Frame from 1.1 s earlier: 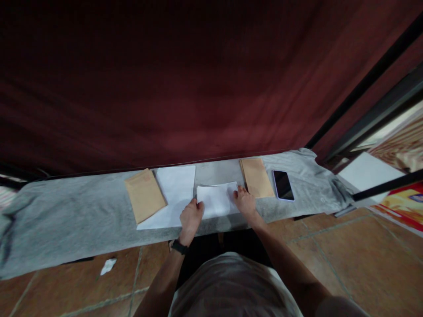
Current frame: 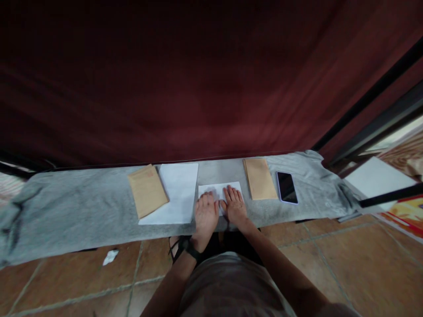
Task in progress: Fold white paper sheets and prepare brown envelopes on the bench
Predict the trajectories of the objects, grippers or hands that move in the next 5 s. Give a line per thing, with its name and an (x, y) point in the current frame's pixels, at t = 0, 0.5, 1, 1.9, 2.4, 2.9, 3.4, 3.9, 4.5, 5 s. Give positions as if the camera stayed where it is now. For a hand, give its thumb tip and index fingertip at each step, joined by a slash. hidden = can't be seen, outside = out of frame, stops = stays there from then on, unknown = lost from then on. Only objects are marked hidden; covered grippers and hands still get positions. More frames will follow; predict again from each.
white paper sheet: (220, 198) (220, 198) (221, 198) (220, 198) (220, 198) (220, 199) (220, 199) (221, 203) (213, 193) (220, 200)
left hand: (215, 203)/(212, 194) (215, 204)/(209, 193) (212, 206)/(208, 194) (218, 203)/(211, 192) (223, 195)/(217, 186) (215, 210)/(208, 197) (207, 218)/(214, 208) (203, 215)/(210, 210) (217, 209)/(214, 207) (221, 217)/(224, 210)
right hand: (223, 202)/(225, 190) (231, 198)/(234, 187) (215, 198)/(216, 188) (228, 208)/(230, 196) (228, 208)/(229, 195) (228, 208)/(229, 196) (230, 196)/(228, 187) (230, 190)/(226, 189) (231, 199)/(225, 200) (239, 202)/(233, 197)

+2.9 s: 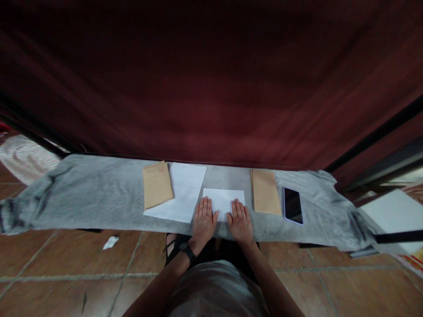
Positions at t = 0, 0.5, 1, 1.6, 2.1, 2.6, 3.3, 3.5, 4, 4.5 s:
white paper sheet: (223, 204) (223, 204) (224, 209) (217, 196) (223, 205) (222, 204) stops
left hand: (216, 214)/(212, 200) (207, 221)/(216, 212) (204, 217)/(211, 213) (219, 213)/(216, 211) (221, 221)/(225, 215) (220, 218)/(219, 206) (225, 201)/(223, 191) (219, 202)/(215, 191) (217, 206)/(212, 194) (217, 207)/(213, 194)
right hand: (229, 215)/(233, 202) (233, 203)/(232, 194) (234, 197)/(230, 196) (234, 205)/(227, 206) (242, 210)/(236, 205) (237, 205)/(237, 194) (227, 210)/(228, 198) (232, 209)/(236, 198) (222, 202)/(224, 193) (234, 213)/(240, 201)

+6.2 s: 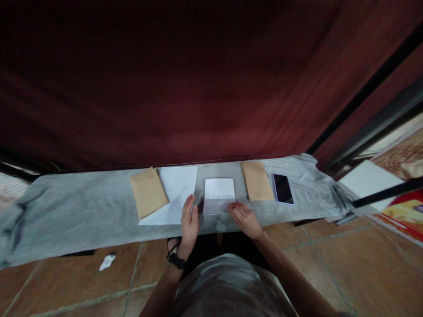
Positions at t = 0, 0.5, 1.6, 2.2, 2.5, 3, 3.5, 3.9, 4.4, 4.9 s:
white paper sheet: (219, 195) (221, 207) (222, 207) (221, 202) (221, 200) stops
left hand: (195, 207)/(196, 197) (232, 207)/(235, 198) (209, 227)/(213, 221) (207, 209)/(208, 212) (207, 204)/(207, 206) (206, 196)/(205, 199) (207, 196)/(204, 197) (206, 196)/(204, 197) (224, 209)/(218, 197) (217, 209)/(211, 196)
right hand: (231, 213)/(226, 213) (235, 230)/(229, 229) (241, 225)/(235, 222) (235, 206)/(236, 203) (235, 202)/(236, 197) (233, 195)/(234, 192) (226, 203)/(224, 195) (225, 205)/(225, 195) (227, 206)/(227, 194) (234, 208)/(234, 195)

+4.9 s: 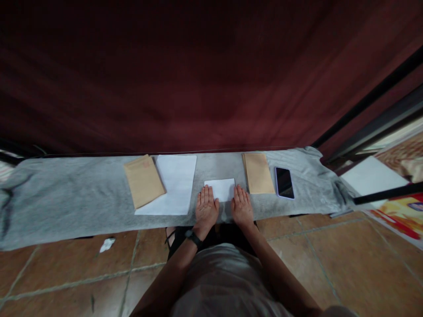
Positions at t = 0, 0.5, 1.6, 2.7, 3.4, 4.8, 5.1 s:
left hand: (215, 201)/(210, 188) (219, 201)/(216, 188) (237, 198)/(238, 189) (220, 203)/(219, 190) (222, 209)/(222, 195) (221, 210)/(219, 195) (214, 209)/(208, 195)
right hand: (233, 200)/(234, 188) (230, 207)/(230, 195) (234, 212)/(232, 201) (234, 210)/(232, 199) (221, 203)/(220, 191) (225, 208)/(224, 195) (231, 207)/(232, 195)

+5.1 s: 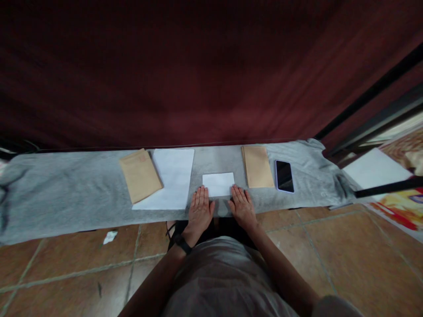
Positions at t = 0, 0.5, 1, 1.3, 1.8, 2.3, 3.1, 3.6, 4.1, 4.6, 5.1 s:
white paper sheet: (219, 184) (218, 184) (218, 184) (218, 183) (218, 184) (219, 183) (218, 184) (218, 188) (225, 177) (220, 186) (219, 185)
left hand: (212, 203)/(207, 189) (221, 191)/(221, 180) (209, 191)/(204, 179) (218, 190)/(219, 178) (211, 190)/(208, 178) (219, 198)/(220, 185) (210, 190)/(207, 183) (211, 190)/(209, 186) (213, 189)/(209, 184) (206, 192)/(204, 178) (227, 204)/(224, 190)
right hand: (230, 202)/(231, 189) (224, 190)/(223, 181) (229, 190)/(232, 179) (224, 188)/(224, 177) (227, 188)/(230, 176) (224, 197)/(223, 185) (229, 199)/(231, 186) (227, 199)/(230, 185) (226, 186)/(221, 189) (227, 200)/(221, 196) (224, 206)/(220, 193)

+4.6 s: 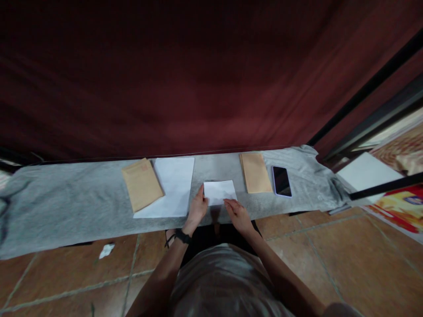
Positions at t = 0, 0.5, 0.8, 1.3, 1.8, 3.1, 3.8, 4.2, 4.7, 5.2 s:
left hand: (206, 199)/(204, 185) (227, 210)/(224, 196) (218, 210)/(211, 195) (221, 205)/(219, 192) (215, 201)/(213, 189) (219, 197)/(219, 186) (210, 197)/(206, 185) (221, 207)/(220, 194) (211, 206)/(209, 192) (227, 206)/(226, 192)
right hand: (227, 205)/(221, 202) (225, 212)/(220, 199) (228, 211)/(227, 197) (232, 206)/(231, 196) (221, 202)/(221, 191) (221, 196)/(219, 186) (226, 195)/(228, 184) (226, 197)/(226, 185) (229, 204)/(229, 192) (231, 205)/(230, 193)

